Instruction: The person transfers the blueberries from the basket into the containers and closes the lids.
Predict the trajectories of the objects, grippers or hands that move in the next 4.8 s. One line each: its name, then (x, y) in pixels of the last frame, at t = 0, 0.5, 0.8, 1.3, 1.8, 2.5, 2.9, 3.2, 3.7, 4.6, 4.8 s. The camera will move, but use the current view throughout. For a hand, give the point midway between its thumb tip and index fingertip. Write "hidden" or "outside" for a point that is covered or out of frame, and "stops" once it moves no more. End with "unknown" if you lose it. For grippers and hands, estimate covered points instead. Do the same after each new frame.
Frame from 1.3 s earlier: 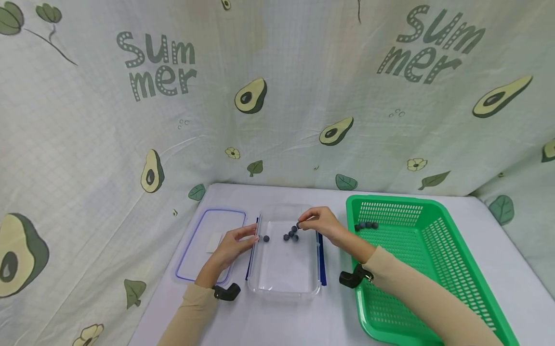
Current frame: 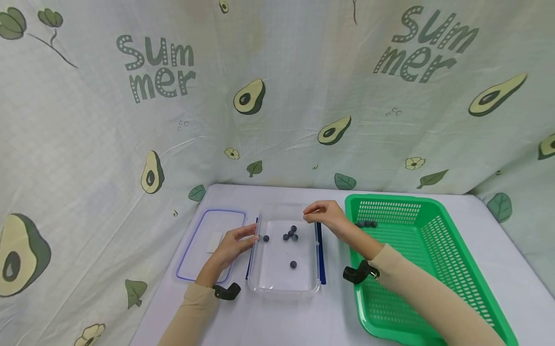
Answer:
right hand: (306, 217) (325, 208) (338, 206) (357, 207) (376, 213) (386, 218) (384, 222) (382, 223) (380, 224) (384, 221) (384, 218)

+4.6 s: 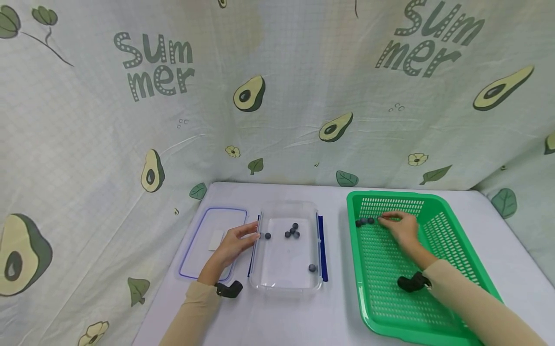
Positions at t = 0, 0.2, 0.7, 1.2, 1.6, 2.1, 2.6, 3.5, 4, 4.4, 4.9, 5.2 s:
blueberry: (380, 220) (380, 217) (379, 208) (370, 210) (359, 212) (339, 212) (324, 210) (300, 216) (291, 219) (289, 223) (290, 225) (289, 228)
right hand: (386, 218) (387, 215) (385, 207) (374, 210) (363, 214) (345, 212) (331, 210) (308, 215) (300, 220) (299, 224) (298, 228) (298, 229)

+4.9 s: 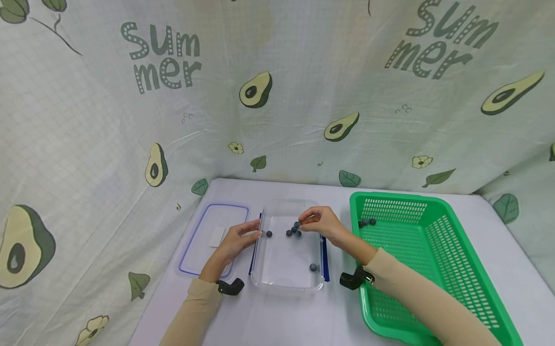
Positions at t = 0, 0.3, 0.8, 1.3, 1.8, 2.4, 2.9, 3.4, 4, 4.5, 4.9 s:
blueberry: (298, 225) (298, 228) (284, 238) stops
right hand: (302, 227) (301, 228) (302, 229) (304, 224) (316, 214) (342, 206) (365, 207) (378, 212) (385, 219) (382, 222) (380, 223)

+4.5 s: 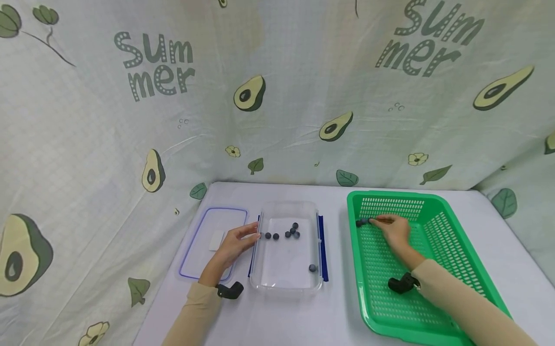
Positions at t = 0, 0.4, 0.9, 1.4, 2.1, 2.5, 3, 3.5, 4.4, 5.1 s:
blueberry: (370, 220) (370, 221) (373, 221) (378, 216) (374, 214) (367, 212) (349, 210) (327, 216) (296, 225) (290, 230)
right hand: (379, 221) (377, 221) (379, 220) (383, 216) (380, 213) (372, 211) (353, 211) (332, 216) (305, 226) (300, 231)

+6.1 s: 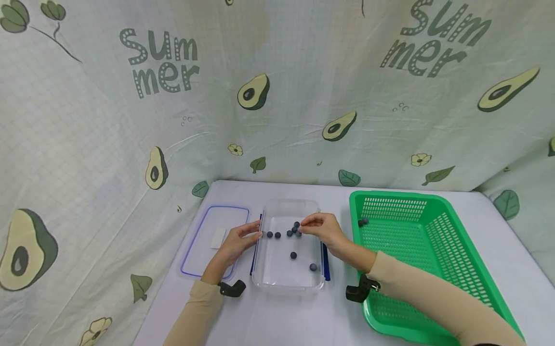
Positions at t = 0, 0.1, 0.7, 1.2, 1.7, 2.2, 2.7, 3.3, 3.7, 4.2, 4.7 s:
right hand: (302, 229) (304, 227) (316, 209) (335, 199) (357, 196) (370, 204) (375, 212) (374, 218) stops

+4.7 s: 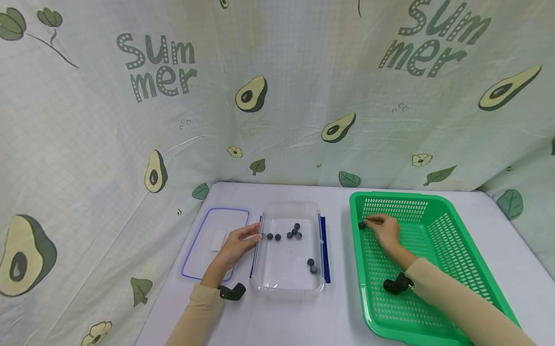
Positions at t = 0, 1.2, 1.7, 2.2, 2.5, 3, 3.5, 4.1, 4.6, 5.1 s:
blueberry: (366, 223) (375, 217) (376, 213) (365, 213) (356, 213) (334, 214) (317, 215) (302, 222) (296, 229) (294, 246)
right hand: (371, 221) (381, 215) (382, 212) (370, 212) (361, 213) (339, 214) (321, 216) (306, 222) (300, 230) (299, 234)

